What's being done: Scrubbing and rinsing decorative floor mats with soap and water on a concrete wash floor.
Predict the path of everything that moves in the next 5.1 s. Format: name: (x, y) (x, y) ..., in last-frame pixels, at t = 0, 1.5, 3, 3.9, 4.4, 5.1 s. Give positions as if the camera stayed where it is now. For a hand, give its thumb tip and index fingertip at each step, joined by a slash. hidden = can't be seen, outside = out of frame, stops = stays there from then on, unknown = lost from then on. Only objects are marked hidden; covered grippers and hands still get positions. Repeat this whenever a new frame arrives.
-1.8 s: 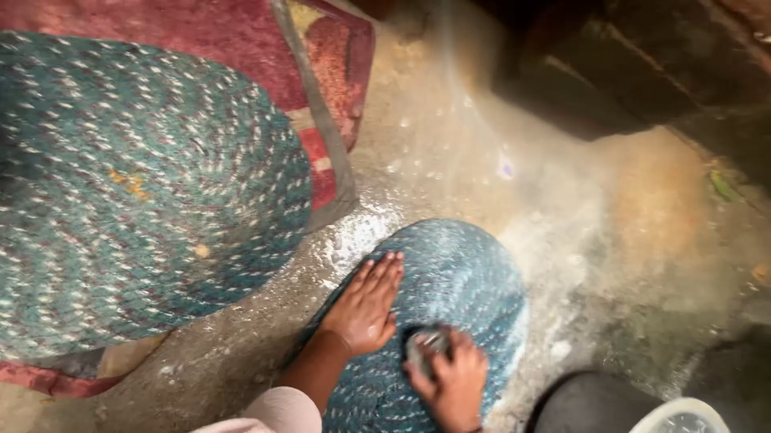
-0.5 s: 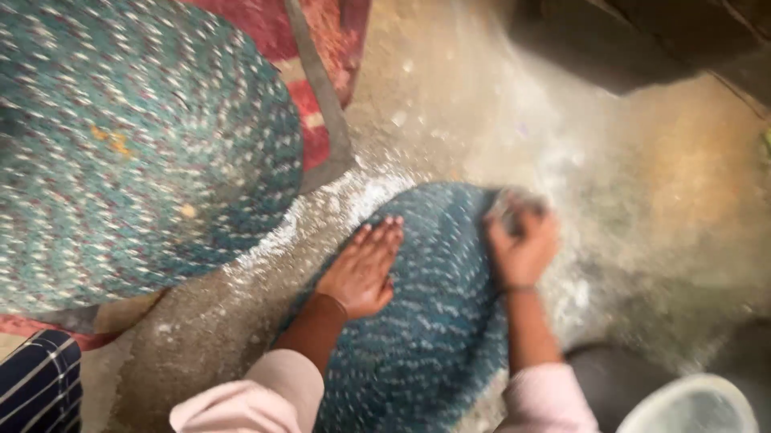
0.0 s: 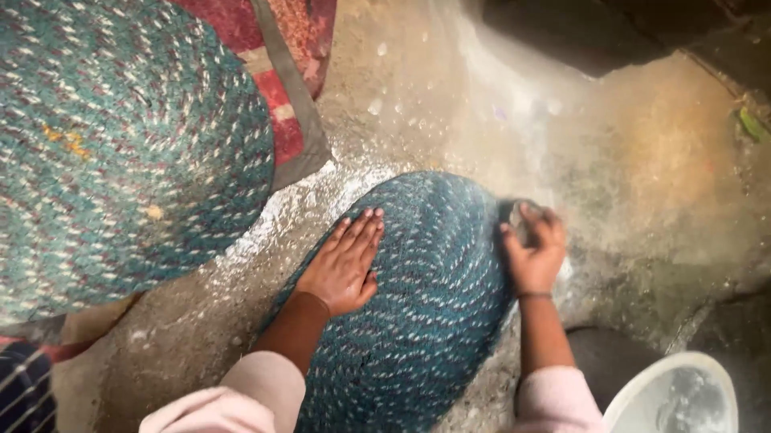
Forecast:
blue oval braided mat: (398, 301) (393, 292) (382, 309) (382, 318) (373, 329) (379, 328)
gray oval scrub brush with red bristles: (525, 225) (433, 174) (498, 265) outside stops
left hand: (372, 273)/(377, 222) (362, 269)/(367, 215) (359, 273)/(362, 217) (317, 413)/(322, 384) (333, 396)/(339, 384) (353, 373)/(356, 386)
right hand: (506, 228)/(525, 210) (410, 189)/(425, 169) (467, 257)/(503, 239) outside outside outside

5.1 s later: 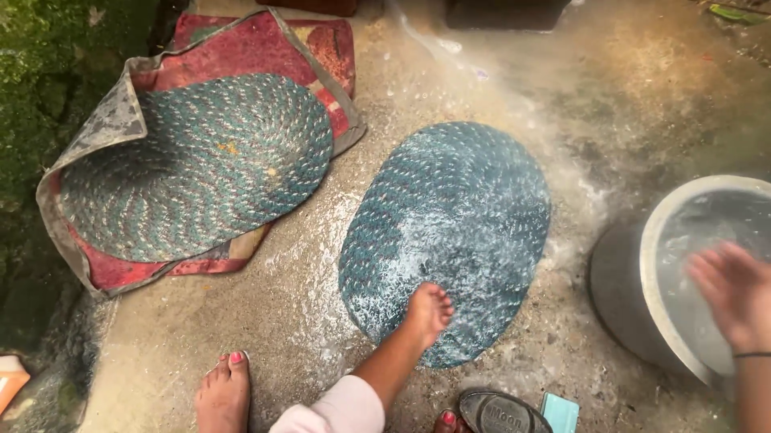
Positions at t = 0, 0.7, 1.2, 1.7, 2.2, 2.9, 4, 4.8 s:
blue oval braided mat: (443, 243) (444, 242) (440, 240) (440, 241) (439, 222) (521, 288) (466, 250) (466, 259)
left hand: (436, 288)/(441, 296) (442, 325)/(444, 290) (437, 315)/(435, 279) (388, 358)/(402, 317) (417, 314)/(410, 304) (528, 302)/(487, 265) (421, 297)/(431, 292) (395, 200)/(384, 208)
right hand: (749, 256)/(722, 249) (627, 255)/(600, 259) (661, 281)/(643, 296) (526, 350)/(510, 335) (446, 351)/(455, 292) outside/(758, 172) (520, 316)/(505, 301) (564, 229)/(584, 223)

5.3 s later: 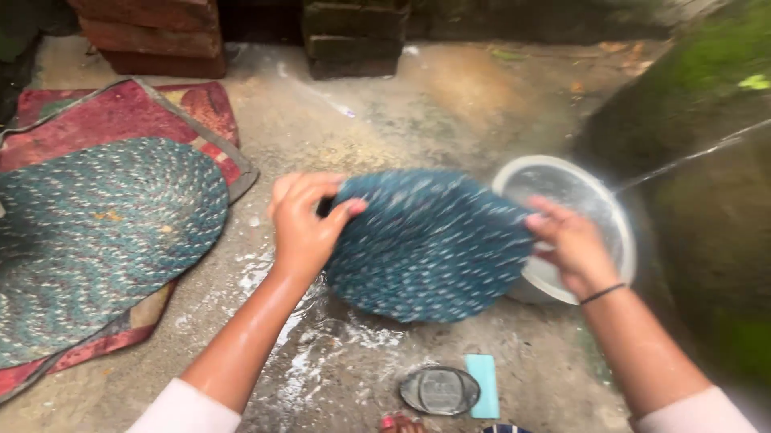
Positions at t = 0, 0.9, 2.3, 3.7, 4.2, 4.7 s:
blue oval braided mat: (428, 244) (586, 266) (656, 216) (582, 254) (661, 221) (523, 79)
left hand: (361, 205)/(340, 196) (574, 214)/(576, 216) (583, 163)/(569, 152) (544, 241)/(546, 241) (545, 148)/(543, 149) outside
right hand: (533, 221)/(530, 201) (625, 272)/(633, 255) (768, 231)/outside (596, 292)/(653, 260) unknown

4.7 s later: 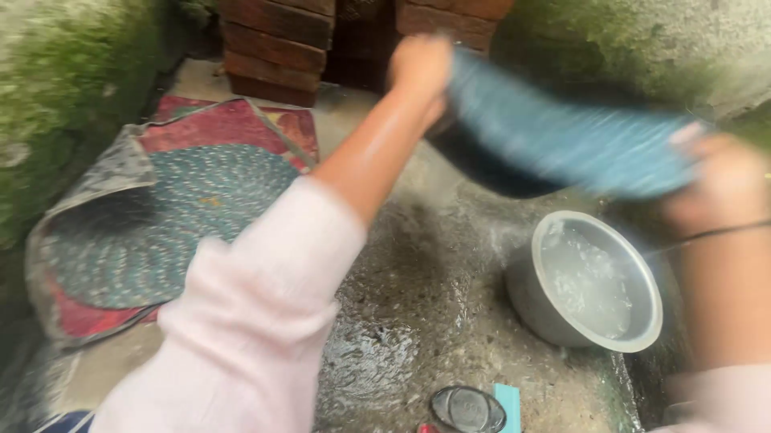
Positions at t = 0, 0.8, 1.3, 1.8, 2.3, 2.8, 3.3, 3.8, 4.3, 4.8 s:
blue oval braided mat: (560, 138) (389, 300) (385, 303) (369, 306) (374, 284) (378, 286) (383, 280) (384, 278) (386, 270) (382, 278)
left hand: (444, 59)/(452, 59) (368, 389)/(368, 364) (340, 386)/(352, 360) (348, 333)/(353, 303) (373, 264)/(374, 241) (357, 302)/(348, 277) (365, 301)/(351, 276) (366, 304)/(342, 277) (370, 305)/(346, 279) (359, 299)/(339, 275)
right hand: (648, 203)/(645, 171) (421, 398)/(422, 371) (419, 397)/(419, 376) (389, 364)/(394, 339) (375, 275)/(387, 251) (377, 281)/(389, 258) (380, 284)/(383, 264) (347, 277)/(344, 252) (350, 239)/(350, 216) (416, 247)/(436, 235)

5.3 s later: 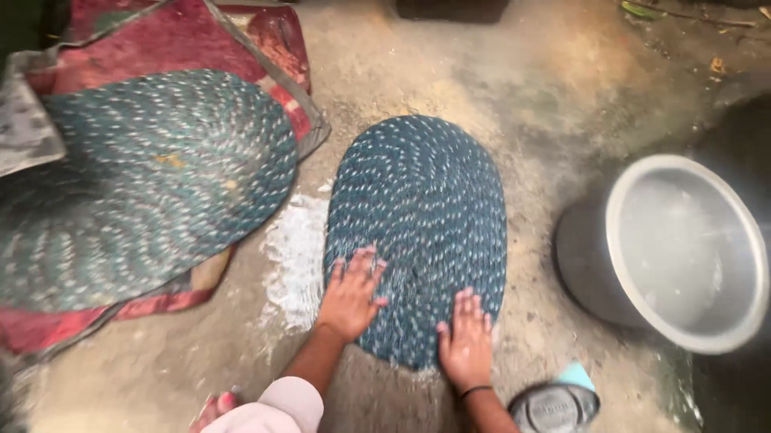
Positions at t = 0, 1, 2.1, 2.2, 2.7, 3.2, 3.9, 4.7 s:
blue oval braided mat: (417, 238) (411, 245) (419, 245) (418, 250) (416, 263) stops
gray oval scrub brush with red bristles: (554, 408) (551, 373) (415, 194) (411, 213) (421, 248) (421, 248) (421, 248) (417, 235)
left hand: (385, 300)/(381, 262) (389, 343)/(387, 328) (354, 334)/(346, 250) (353, 334)/(346, 248) (395, 265)/(403, 258) (429, 297)/(435, 302) (436, 290)/(445, 295) (405, 301)/(401, 276)
right hand: (433, 324)/(453, 291) (550, 359)/(593, 343) (386, 208)/(381, 183) (401, 215)/(403, 191) (682, 263)/(669, 252) (698, 239)/(689, 232) (682, 225)/(674, 223) (398, 252)/(413, 204)

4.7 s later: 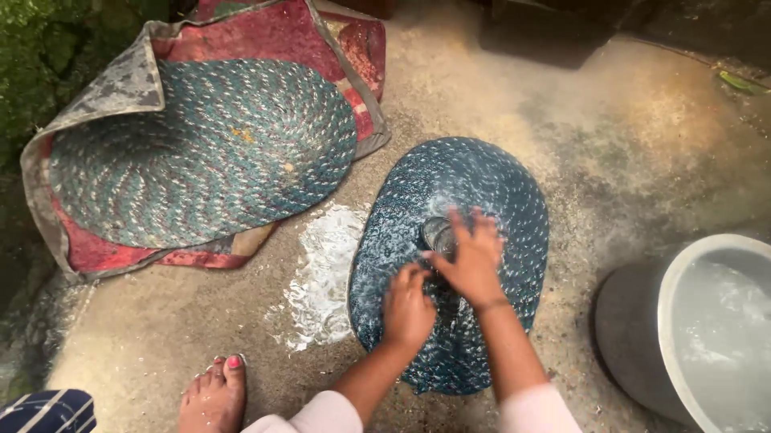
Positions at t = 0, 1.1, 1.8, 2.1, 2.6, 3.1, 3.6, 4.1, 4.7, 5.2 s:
blue oval braided mat: (448, 265) (453, 241) (459, 238) (451, 243) (450, 238) (469, 235) (456, 234) (459, 230) (458, 229) (468, 238)
gray oval scrub brush with red bristles: (451, 239) (434, 303) (451, 251) (468, 220) (493, 153) (448, 246) (421, 308) (436, 162) (435, 150) (436, 318)
left hand: (424, 300)/(426, 275) (380, 317)/(381, 228) (382, 317)/(384, 226) (383, 316)/(381, 227) (382, 317)/(382, 229) (378, 301)/(393, 222) (362, 273)/(379, 202) (365, 274)/(377, 198) (369, 274)/(379, 198) (378, 280)/(390, 259)
right hand: (429, 249)/(453, 206) (414, 304)/(403, 272) (432, 257)/(419, 222) (444, 210)/(455, 183) (466, 147)/(476, 120) (428, 243)/(415, 213) (392, 315)/(382, 280) (412, 149)/(418, 119) (409, 138)/(419, 113) (407, 336)/(414, 296)

